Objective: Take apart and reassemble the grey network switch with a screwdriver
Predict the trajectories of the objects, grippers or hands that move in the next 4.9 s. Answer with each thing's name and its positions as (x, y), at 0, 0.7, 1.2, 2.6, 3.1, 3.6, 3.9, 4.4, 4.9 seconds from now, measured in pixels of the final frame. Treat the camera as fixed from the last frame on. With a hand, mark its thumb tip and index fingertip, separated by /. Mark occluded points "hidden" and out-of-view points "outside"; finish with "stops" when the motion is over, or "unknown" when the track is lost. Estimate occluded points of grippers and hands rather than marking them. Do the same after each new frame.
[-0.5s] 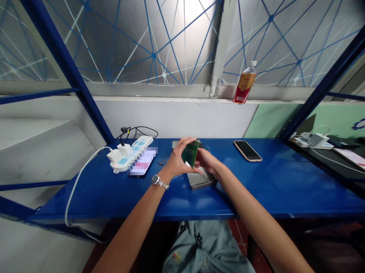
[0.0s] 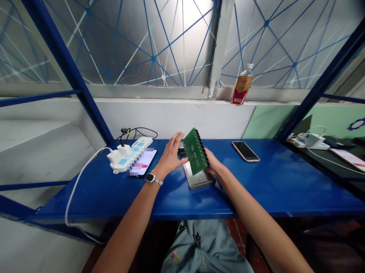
green circuit board with black ports: (195, 151) (189, 156) (187, 157) (189, 149) (185, 151) (184, 152) (183, 150) (179, 147) (189, 148)
left hand: (189, 158)/(185, 134) (184, 145)/(181, 156) (181, 143)/(182, 152) (181, 144)/(183, 148) (180, 146)/(184, 148) (184, 147)/(186, 153) (181, 145)/(183, 150) (180, 145)/(182, 148) (179, 144)/(177, 152)
right hand: (193, 147)/(193, 153) (187, 151)/(185, 154) (185, 154)/(188, 158) (196, 151)/(198, 152) (187, 158)/(190, 160) (184, 161)/(189, 161) (186, 159)/(188, 157) (183, 162)/(184, 158) (197, 148)/(195, 153)

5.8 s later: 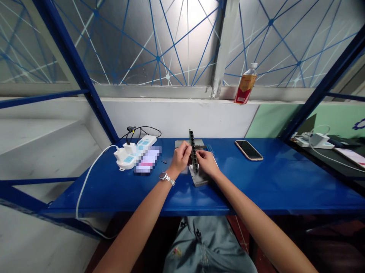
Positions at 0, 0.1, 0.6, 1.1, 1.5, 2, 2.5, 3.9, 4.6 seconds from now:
right hand: (193, 151)/(194, 159) (194, 150)/(195, 158) (193, 150)/(194, 156) (193, 151)/(196, 152) (193, 151)/(195, 150) stops

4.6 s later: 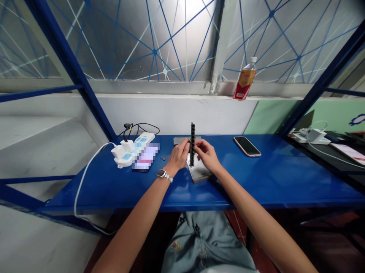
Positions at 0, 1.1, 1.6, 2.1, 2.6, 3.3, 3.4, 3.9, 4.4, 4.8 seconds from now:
left hand: (189, 143)/(189, 149) (184, 140)/(184, 146) (180, 136)/(182, 144) (183, 137)/(182, 141) (188, 140)/(186, 140) (193, 144)/(190, 138) (194, 144)/(191, 138) (189, 141)/(193, 145) (197, 152)/(195, 137) (193, 147)/(190, 145)

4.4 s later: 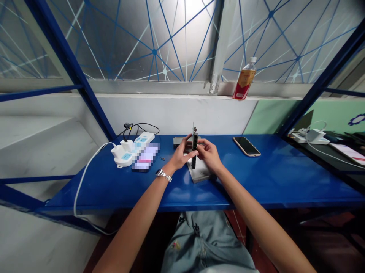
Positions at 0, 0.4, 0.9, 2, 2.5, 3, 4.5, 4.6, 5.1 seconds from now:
green circuit board with black ports: (194, 147) (195, 142) (192, 146) (193, 145) (191, 144) (193, 144) (188, 142) stops
left hand: (197, 152)/(195, 137) (193, 147)/(190, 144) (191, 142)/(190, 151) (193, 143)/(191, 146) (191, 141)/(189, 143) (194, 145)/(190, 144) (185, 145)/(186, 144) (185, 145)/(187, 143) (188, 145)/(188, 138)
right hand: (196, 144)/(196, 144) (196, 144)/(197, 143) (195, 145)/(192, 144) (195, 151)/(195, 149) (196, 147)/(196, 145) (195, 148)/(192, 146) (191, 155)/(192, 139) (188, 159)/(191, 140) (185, 162)/(189, 141)

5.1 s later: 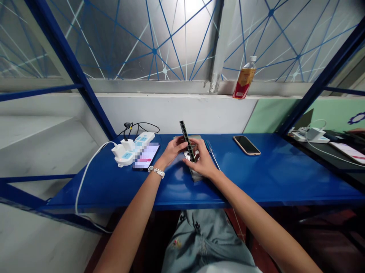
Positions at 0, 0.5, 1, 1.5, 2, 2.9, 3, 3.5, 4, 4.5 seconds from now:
green circuit board with black ports: (188, 142) (183, 142) (180, 139) (183, 142) (185, 141) (189, 143) (189, 144) (190, 143) stops
left hand: (188, 144)/(188, 138) (182, 140)/(182, 135) (181, 140)/(180, 133) (184, 142)/(181, 132) (188, 145)/(181, 133) (181, 138)/(181, 138) (183, 140)/(182, 140) (185, 142)/(185, 140) (184, 143)/(182, 140) (184, 142)/(182, 141)
right hand: (185, 161)/(188, 140) (193, 165)/(185, 144) (190, 163)/(185, 145) (193, 161)/(187, 148) (196, 162)/(188, 151) (195, 150)/(197, 148) (195, 150)/(197, 149) (196, 149)/(199, 148) (203, 153)/(201, 142) (201, 153)/(200, 147)

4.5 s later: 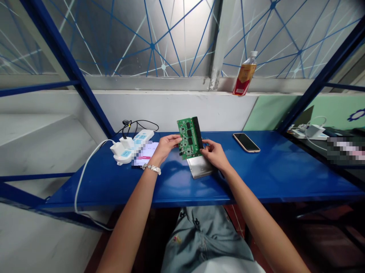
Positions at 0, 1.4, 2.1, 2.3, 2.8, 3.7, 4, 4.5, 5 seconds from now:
green circuit board with black ports: (190, 138) (195, 143) (197, 147) (198, 148) (192, 143) (189, 139) stops
left hand: (183, 140)/(181, 138) (191, 144)/(189, 145) (201, 151)/(196, 150) (204, 153)/(197, 151) (189, 140)/(189, 143) (188, 136)/(193, 142) (189, 139)/(194, 140) (199, 152)/(193, 139) (196, 145)/(194, 144)
right hand: (201, 150)/(199, 145) (202, 145)/(205, 134) (198, 149)/(199, 135) (198, 150)/(199, 135) (200, 150)/(199, 140) (189, 161)/(193, 132) (188, 163)/(188, 140) (188, 161)/(187, 143) (188, 159)/(190, 147)

